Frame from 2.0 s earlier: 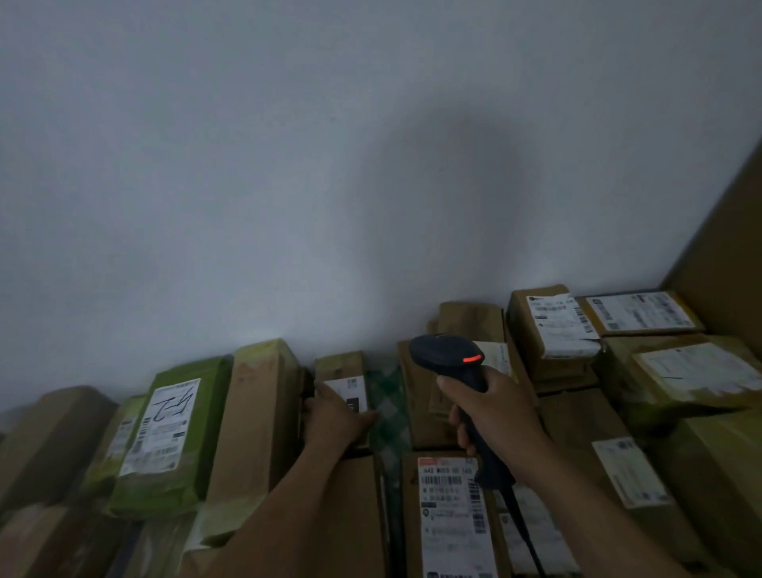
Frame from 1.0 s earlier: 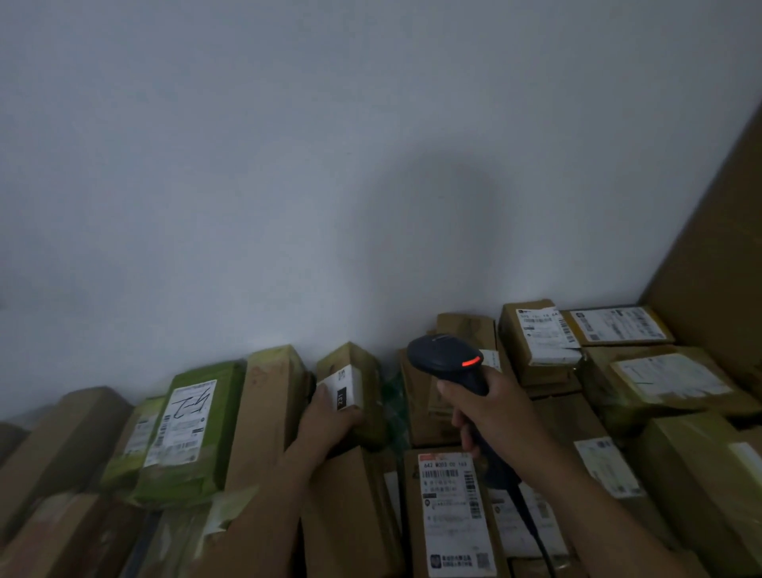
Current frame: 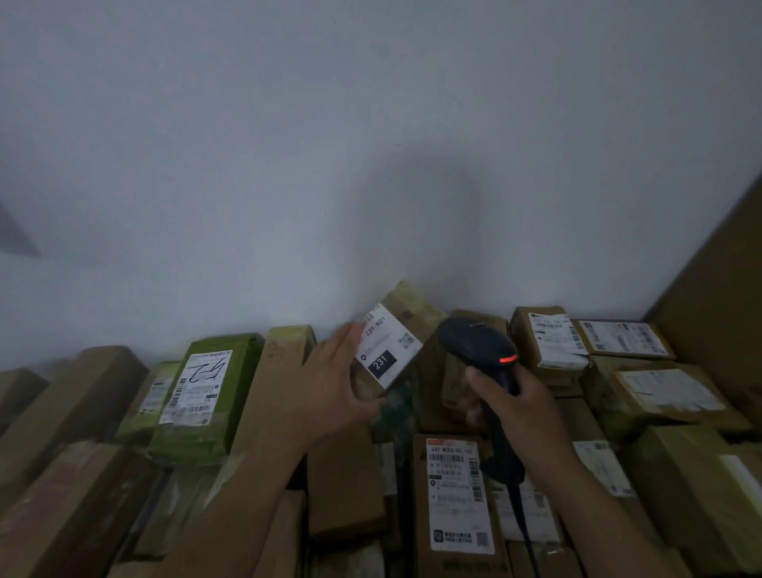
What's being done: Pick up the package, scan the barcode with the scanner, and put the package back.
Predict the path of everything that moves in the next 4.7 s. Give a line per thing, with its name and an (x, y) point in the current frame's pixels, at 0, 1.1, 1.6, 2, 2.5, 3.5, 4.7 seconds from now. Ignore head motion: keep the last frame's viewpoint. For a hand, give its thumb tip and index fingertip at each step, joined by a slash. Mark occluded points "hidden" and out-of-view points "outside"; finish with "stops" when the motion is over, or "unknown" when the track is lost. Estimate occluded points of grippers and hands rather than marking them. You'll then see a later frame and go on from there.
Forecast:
black handheld barcode scanner: (493, 369) outside outside outside (518, 371) (481, 390) (479, 401)
small yellow-taped box with 231 label: (393, 341) (330, 565) outside (325, 483) (390, 338) (370, 359) (374, 360)
left hand: (392, 389)/(361, 306) outside/(284, 423) outside/(262, 449) (308, 494)/(278, 403) (376, 361)/(364, 342) (367, 398)/(329, 350) (393, 380)/(339, 340)
right hand: (466, 370)/(466, 371) outside outside outside (494, 378)/(505, 400) (462, 395)/(474, 418) (461, 406)/(469, 415)

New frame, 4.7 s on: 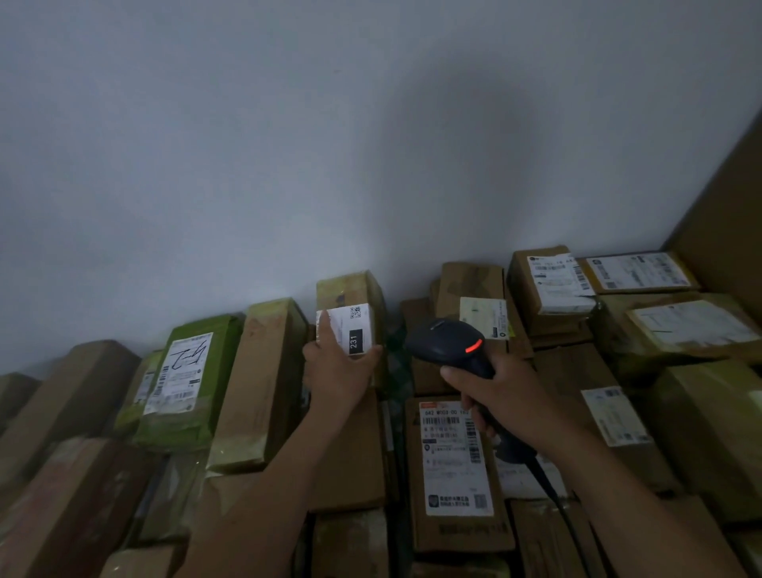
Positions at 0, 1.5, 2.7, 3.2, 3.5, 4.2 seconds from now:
black handheld barcode scanner: (464, 361) (477, 356) (521, 329) (510, 333) (493, 344) (482, 434)
small yellow-taped box with 231 label: (350, 328) (357, 352) (359, 357) hidden hidden hidden
flat brown box with small cream label: (473, 309) (473, 309) (450, 318) (364, 331) (373, 347) (355, 360)
left hand: (379, 346)/(318, 310) (376, 367)/(346, 347) (494, 351)/(438, 312) (392, 355)/(342, 322) (366, 361)/(347, 330) (396, 457)/(324, 404)
right hand: (444, 369)/(454, 377) (454, 359)/(469, 379) (494, 329)/(503, 352) (485, 333)/(493, 354) (469, 345)/(481, 364) (450, 442)/(470, 462)

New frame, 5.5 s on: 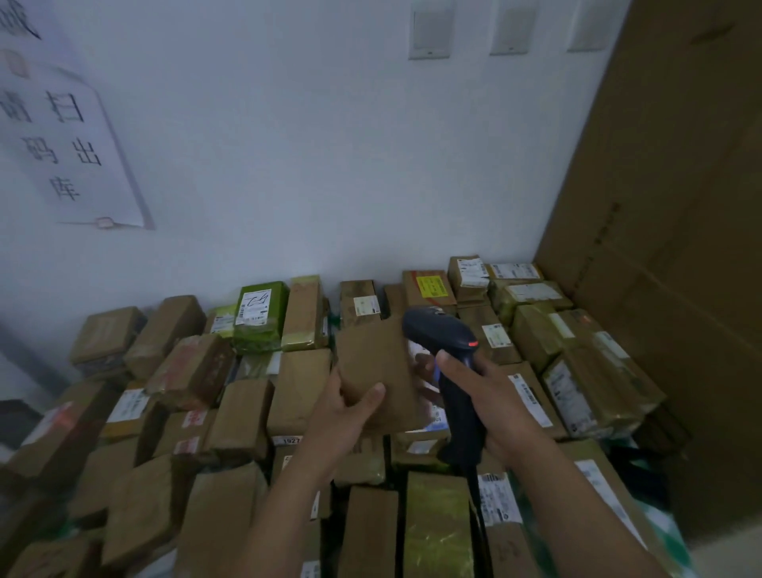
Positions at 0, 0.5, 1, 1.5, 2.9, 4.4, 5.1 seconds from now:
black handheld barcode scanner: (452, 358) (487, 357) (470, 361) (471, 379) (441, 295) (424, 300) (456, 291)
plain brown box with large label on one side: (379, 375) (450, 375) (430, 377) (365, 390) (411, 301) (411, 318) (411, 318)
printed brown box with blue-striped label: (372, 356) (372, 356) (372, 356) (372, 356) (372, 356) (346, 318) (386, 292)
left hand: (387, 378)/(361, 358) (414, 387)/(369, 349) (404, 406)/(371, 347) (339, 421)/(322, 361) (419, 352)/(402, 311) (377, 337)/(317, 313) (382, 332)/(349, 282)
right hand: (432, 357)/(430, 355) (466, 365)/(466, 358) (450, 371)/(451, 372) (456, 392)/(456, 386) (428, 297)/(433, 312) (410, 304)/(409, 309) (438, 284)/(431, 294)

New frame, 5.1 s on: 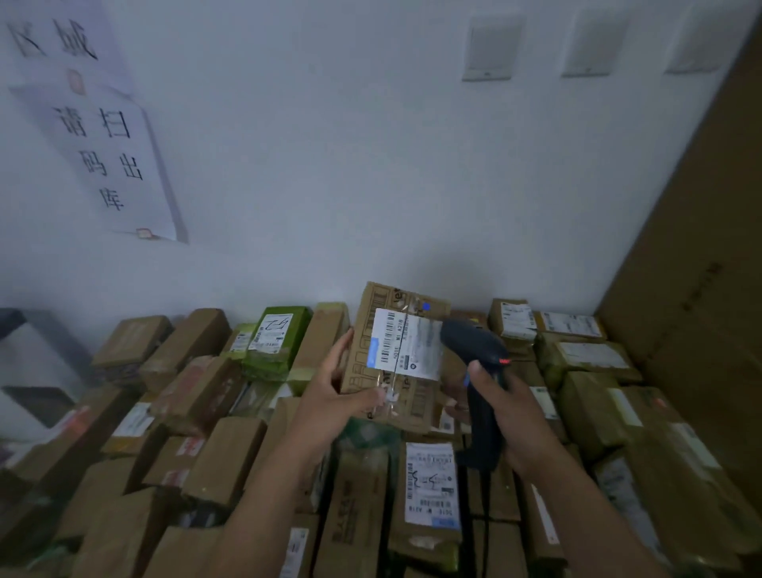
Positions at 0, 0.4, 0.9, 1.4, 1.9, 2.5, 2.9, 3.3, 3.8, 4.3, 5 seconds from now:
black handheld barcode scanner: (482, 369) (477, 410) (485, 422) (494, 386) (472, 374) (459, 378) (458, 384) (484, 379) (509, 379) (484, 407) (442, 506)
plain brown box with large label on one side: (452, 384) (452, 384) (452, 384) (452, 384) (452, 384) (452, 384) (452, 384) (452, 384) (416, 360) (383, 395) (371, 412)
printed brown box with blue-striped label: (396, 355) (354, 373) (361, 390) (362, 377) (372, 372) (377, 409) (379, 417) (393, 415) hidden hidden hidden
left hand: (386, 403)/(357, 334) (341, 400)/(327, 333) (343, 418)/(335, 344) (346, 375)/(329, 345) (370, 393)/(341, 370) (355, 418)/(349, 400) (387, 451)/(370, 412) (399, 380)/(389, 363) (425, 389)/(390, 351) (399, 431)/(366, 395) (388, 565)/(334, 502)
right hand: (459, 360)/(452, 365) (457, 425)/(467, 414) (464, 440)/(474, 431) (475, 396)/(483, 397) (457, 380)/(461, 388) (446, 381)/(451, 398) (445, 389)/(451, 404) (470, 382)/(475, 393) (491, 380)/(495, 390) (466, 412)/(473, 423) (420, 513)/(437, 544)

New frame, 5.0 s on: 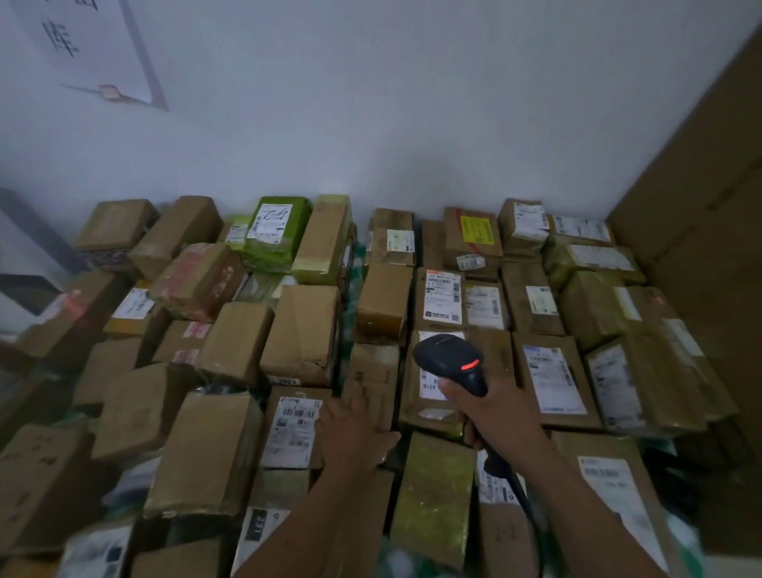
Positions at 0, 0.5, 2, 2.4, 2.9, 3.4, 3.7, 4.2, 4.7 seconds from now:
black handheld barcode scanner: (462, 374) (463, 394) (479, 471) (478, 471) (507, 422) (508, 423) (508, 424) (484, 458) (473, 567)
oblong tape-wrapped box with printed lettering: (370, 387) (359, 372) (269, 408) (282, 395) (363, 409) (363, 394) (377, 385) (371, 400) (371, 400)
long brown dryadian box: (363, 524) (363, 524) (363, 524) (363, 524) (363, 524) (363, 524) (363, 524) (363, 524) outside
left hand: (398, 427)/(346, 378) (379, 410)/(331, 361) (322, 467)/(207, 385) (329, 461)/(224, 389) (369, 469)/(348, 413) (390, 413)/(351, 378) (399, 413)/(367, 386) (379, 464)/(360, 428) outside/(337, 548)
right hand: (441, 379)/(456, 405) (435, 397)/(444, 412) (447, 470)/(461, 512) (445, 469)/(461, 527) (477, 422)/(481, 450) (479, 424)/(492, 464) (485, 426)/(493, 455) (455, 457)/(462, 470) (442, 572)/outside

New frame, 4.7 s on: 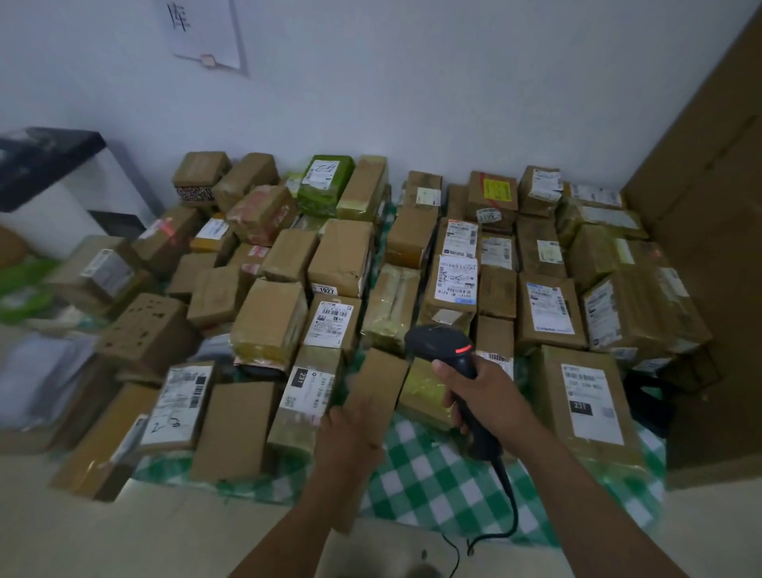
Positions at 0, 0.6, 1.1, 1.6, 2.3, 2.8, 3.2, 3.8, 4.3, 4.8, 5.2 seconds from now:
black handheld barcode scanner: (455, 361) (420, 384) (397, 406) (377, 413) (358, 445) (361, 458) (448, 418) (483, 380) (441, 345) (380, 366) (372, 364)
long brown dryadian box: (366, 429) (323, 400) (287, 431) (291, 418) (212, 328) (223, 334) (306, 402) (362, 414) (373, 419) (359, 438) (359, 438)
slim yellow-taped box with 231 label: (306, 397) (306, 397) (306, 397) (306, 397) (306, 397) (306, 397) (306, 397) (306, 397) (306, 397) (319, 394) (330, 378)
left hand: (387, 440)/(360, 391) (309, 382)/(297, 347) (320, 421)/(311, 383) (310, 413)/(286, 366) (233, 346)/(200, 312) (246, 354)/(212, 315) (319, 380)/(291, 346) (387, 412)/(359, 369) (375, 398)/(367, 383) (336, 410)/(299, 361) (327, 383)/(293, 337)
right hand: (433, 361)/(443, 384) (404, 377)/(403, 378) (379, 401)/(377, 384) (347, 414)/(349, 414) (333, 454)/(344, 459) (336, 467)/(347, 461) (421, 412)/(429, 444) (459, 375)/(465, 406) (420, 345)/(425, 361) (358, 367)/(367, 388) (352, 357)/(353, 372)

